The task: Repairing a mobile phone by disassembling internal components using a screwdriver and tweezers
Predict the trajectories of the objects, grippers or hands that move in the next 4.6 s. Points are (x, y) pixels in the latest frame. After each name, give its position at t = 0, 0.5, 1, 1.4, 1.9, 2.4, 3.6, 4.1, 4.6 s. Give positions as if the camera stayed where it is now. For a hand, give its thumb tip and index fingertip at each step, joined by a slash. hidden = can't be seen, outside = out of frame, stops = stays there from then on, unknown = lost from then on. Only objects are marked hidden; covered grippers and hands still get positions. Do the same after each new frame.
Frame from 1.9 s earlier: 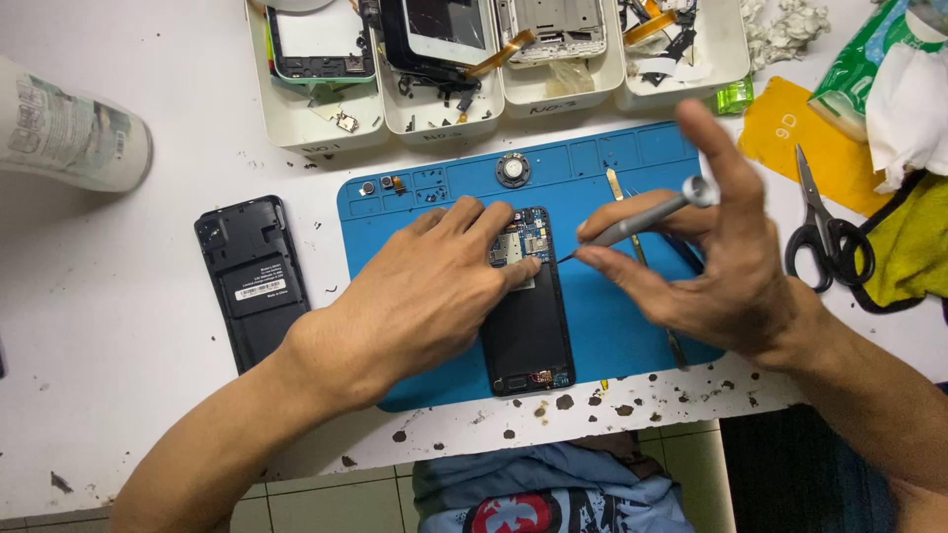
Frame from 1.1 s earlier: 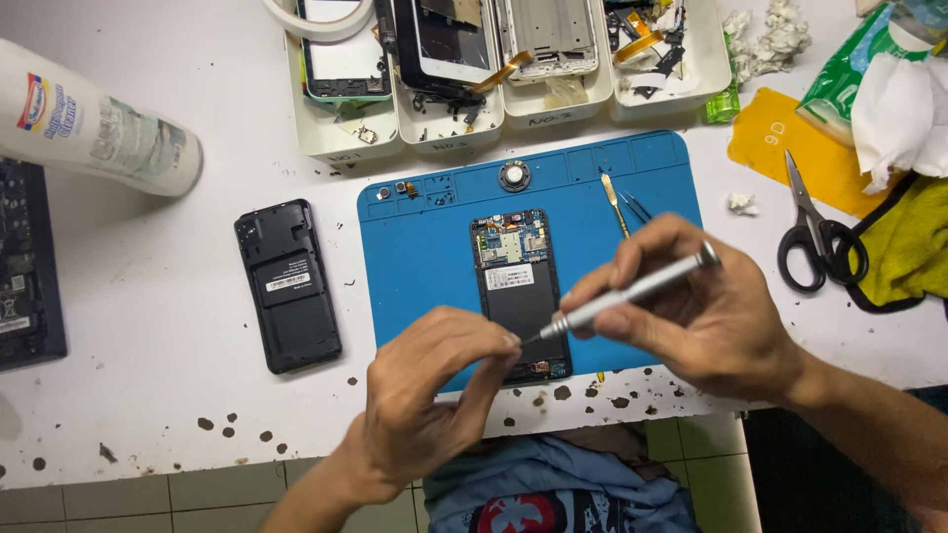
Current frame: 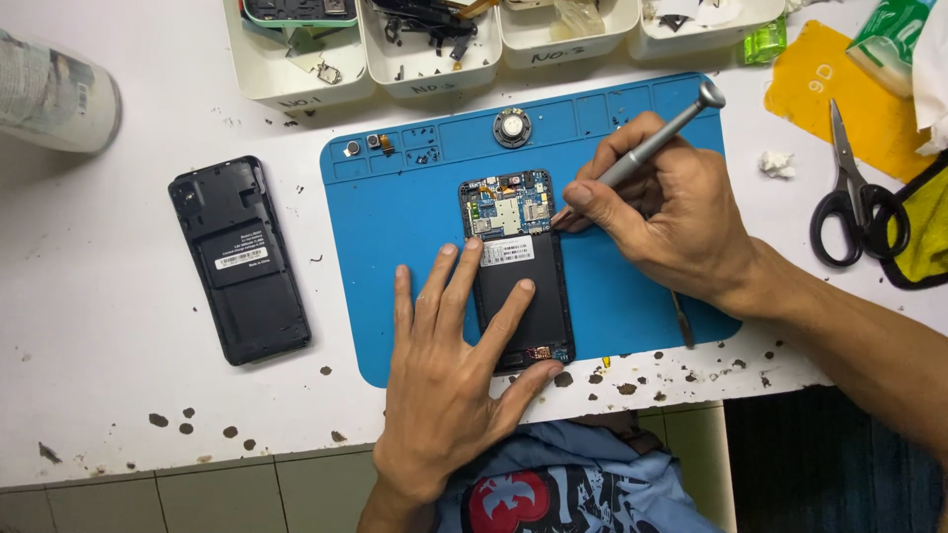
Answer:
silver precision screwdriver: (630, 161) (624, 156) (625, 164) (615, 216) (613, 202) (615, 209) (614, 214) (611, 222) (606, 236)
right hand: (569, 194)/(589, 172) (576, 190)/(592, 161) (577, 198)/(594, 166) (556, 236)/(578, 211) (563, 231)/(579, 170) (574, 232)/(576, 185) (566, 231)/(581, 194) (559, 237)/(578, 208) (549, 270)/(576, 223)

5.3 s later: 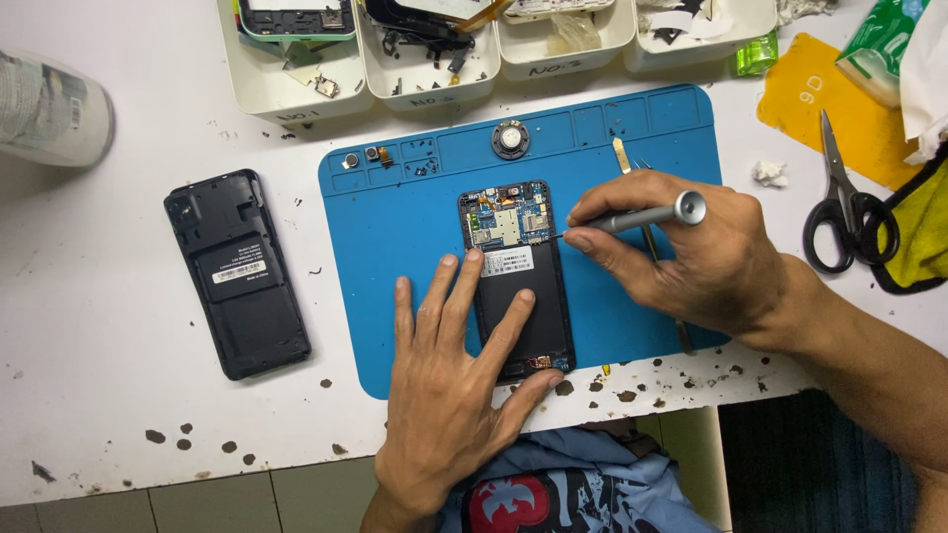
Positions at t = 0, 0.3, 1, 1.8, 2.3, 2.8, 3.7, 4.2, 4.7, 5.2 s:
silver precision screwdriver: (619, 222) (616, 225) (603, 246) (607, 238) (616, 231) (620, 233) (619, 239) (619, 225) stops
left hand: (561, 375)/(530, 289) (560, 375)/(530, 291) (560, 375)/(530, 291) (560, 374)/(529, 290) (560, 374)/(529, 291) (561, 374)/(531, 291) (560, 375)/(530, 291) (561, 374)/(531, 291) (561, 375)/(531, 293) (542, 382)/(522, 302)
right hand: (570, 241)/(582, 208) (567, 244)/(579, 211) (555, 264)/(571, 237) (568, 255)/(565, 214) (572, 254)/(590, 228) (587, 256)/(588, 221) (573, 265)/(592, 236) (571, 251)/(587, 216) (571, 251)/(610, 223) (574, 257)/(592, 213)

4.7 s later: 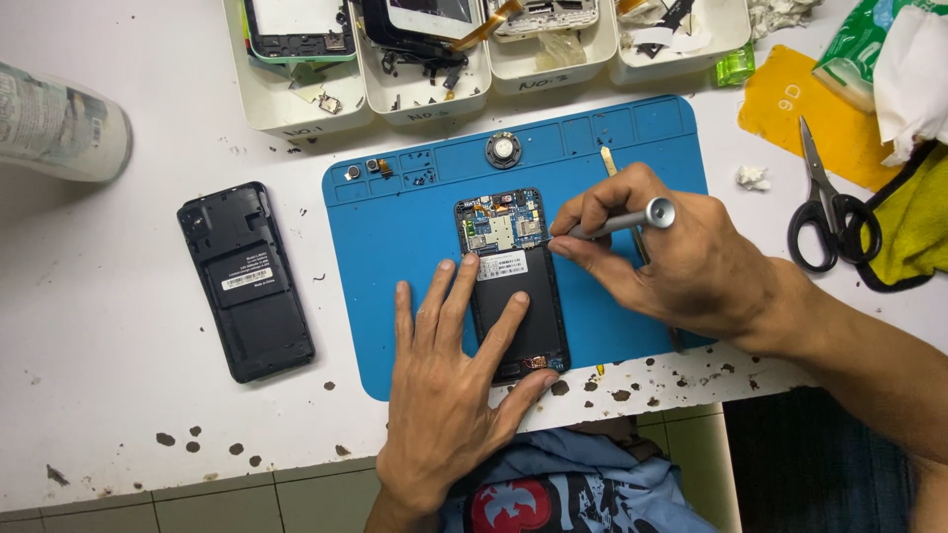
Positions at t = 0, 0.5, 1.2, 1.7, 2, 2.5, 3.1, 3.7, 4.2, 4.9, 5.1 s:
silver precision screwdriver: (607, 227) (602, 230) (582, 238) (592, 220) (599, 209) (609, 189) (574, 225) stops
black tweezers: hidden hidden hidden hidden hidden hidden (695, 237) (674, 222) (605, 251) (606, 241) (605, 241)
left hand: (555, 373)/(525, 293) (536, 378)/(516, 301) (511, 266)/(657, 235) (505, 238)/(641, 216) (517, 241)/(634, 207) (467, 238)/(530, 190) (448, 279)/(526, 240) (424, 245)/(388, 257) (497, 294)/(519, 248) (498, 288)/(520, 244) (498, 287)/(520, 245)
right hand: (561, 252)/(596, 224) (564, 257)/(579, 215) (591, 259)/(559, 235) (575, 246)/(563, 232) (573, 247)/(555, 228) (601, 249)/(610, 187) (717, 186)/(718, 141) (672, 248)/(680, 224) (599, 269)/(566, 230) (607, 253)/(571, 226) (607, 255)/(570, 227)

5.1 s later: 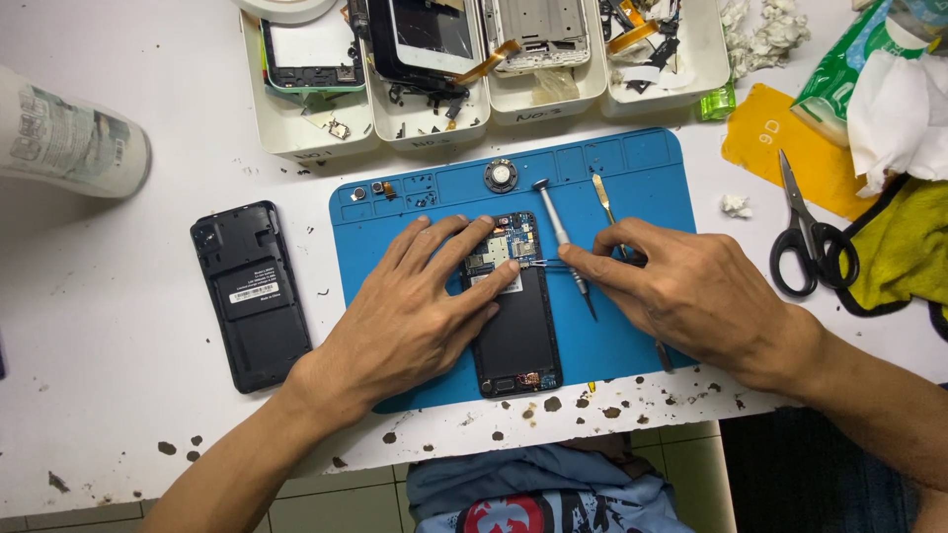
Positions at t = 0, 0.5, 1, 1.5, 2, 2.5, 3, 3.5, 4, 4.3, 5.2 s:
black tweezers: (595, 262) (597, 257) (597, 260) (595, 261) (594, 260) (597, 273) (597, 279) (595, 276) (589, 291) (582, 300) (573, 306)
left hand: (494, 304)/(515, 265) (494, 304)/(516, 265) (493, 305)/(514, 263) (493, 304)/(514, 265) (493, 303)/(514, 265) (492, 304)/(515, 264) (492, 306)/(515, 265) (491, 307)/(517, 266) (490, 315)/(503, 274) stops
right hand: (598, 275)/(563, 248) (616, 256)/(568, 248) (604, 265)/(566, 249) (603, 266)/(563, 248) (604, 267)/(567, 249) (608, 275)/(567, 255) (599, 283)/(566, 260) (608, 273)/(563, 253) (599, 306)/(557, 264) (585, 310)/(559, 278) (572, 320)/(555, 277)

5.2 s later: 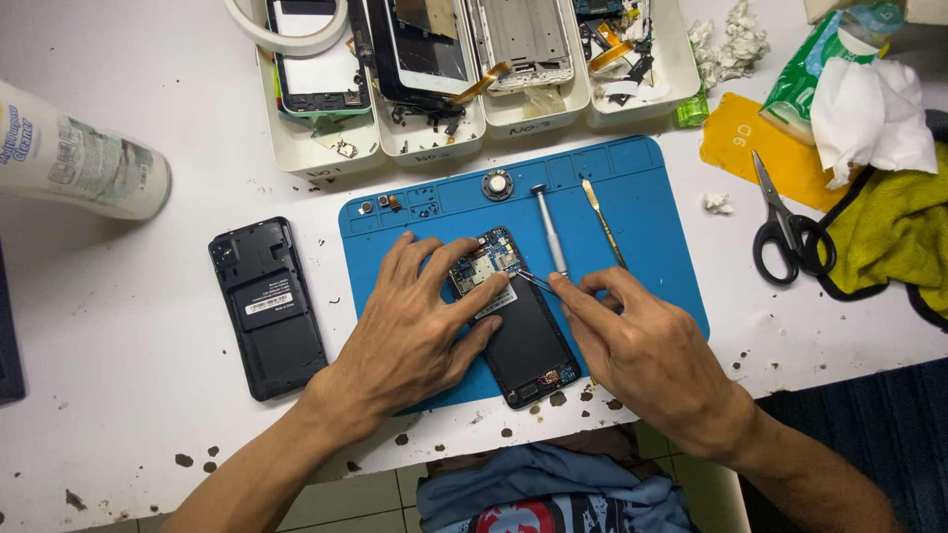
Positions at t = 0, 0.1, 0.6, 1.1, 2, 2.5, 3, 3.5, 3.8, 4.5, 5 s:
black tweezers: (569, 299) (568, 298) (568, 300) (566, 300) (568, 297) (562, 304) (560, 303) (557, 306) (543, 310) (537, 312) (534, 311)
right hand: (569, 315)/(551, 274) (571, 311)/(551, 274) (568, 309)/(549, 278) (573, 306)/(551, 278) (572, 311)/(548, 278) (560, 315)/(543, 280) (558, 313)/(543, 278) (548, 312)/(543, 280) (536, 316)/(536, 289) (530, 309)/(536, 302) (529, 306)/(531, 299)

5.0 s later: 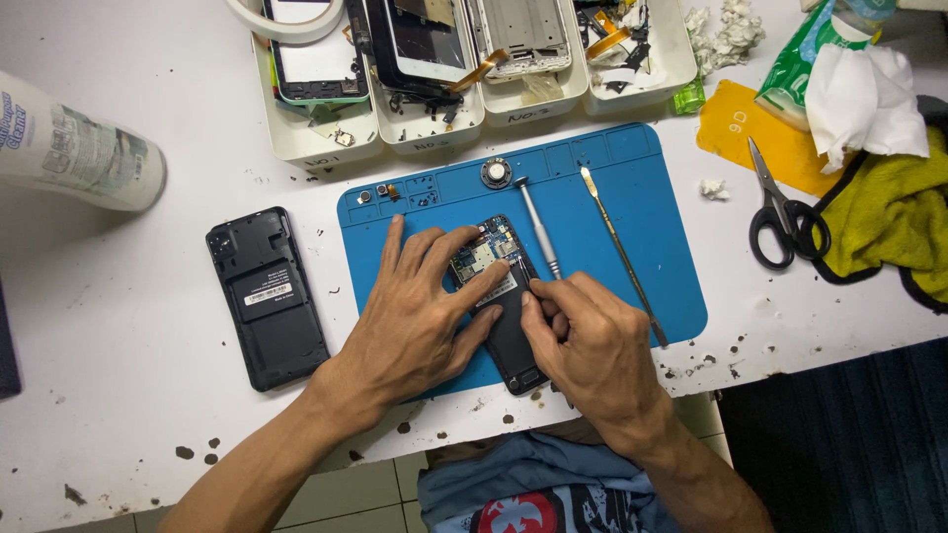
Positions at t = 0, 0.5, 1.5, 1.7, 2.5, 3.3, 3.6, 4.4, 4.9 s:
black tweezers: (535, 299) (535, 298) (546, 300) (566, 297) (595, 211) (585, 224) (591, 197) (570, 224) (568, 229)
opened phone with exposed circuit board: (511, 303) (512, 304) (509, 304) (510, 305) (497, 304) (492, 298) stops
left hand: (495, 311)/(502, 264) (496, 309)/(501, 266) (495, 309)/(502, 264) (495, 310)/(503, 265) (467, 302)/(499, 261) (498, 307)/(503, 256) stops
right hand: (530, 294)/(532, 287) (530, 295)/(534, 286) (534, 313)/(540, 283) (556, 304)/(556, 277) (560, 244)/(564, 208) (591, 242)/(545, 224) (585, 217)/(553, 183) (564, 235)/(553, 216) (559, 239)/(549, 221)

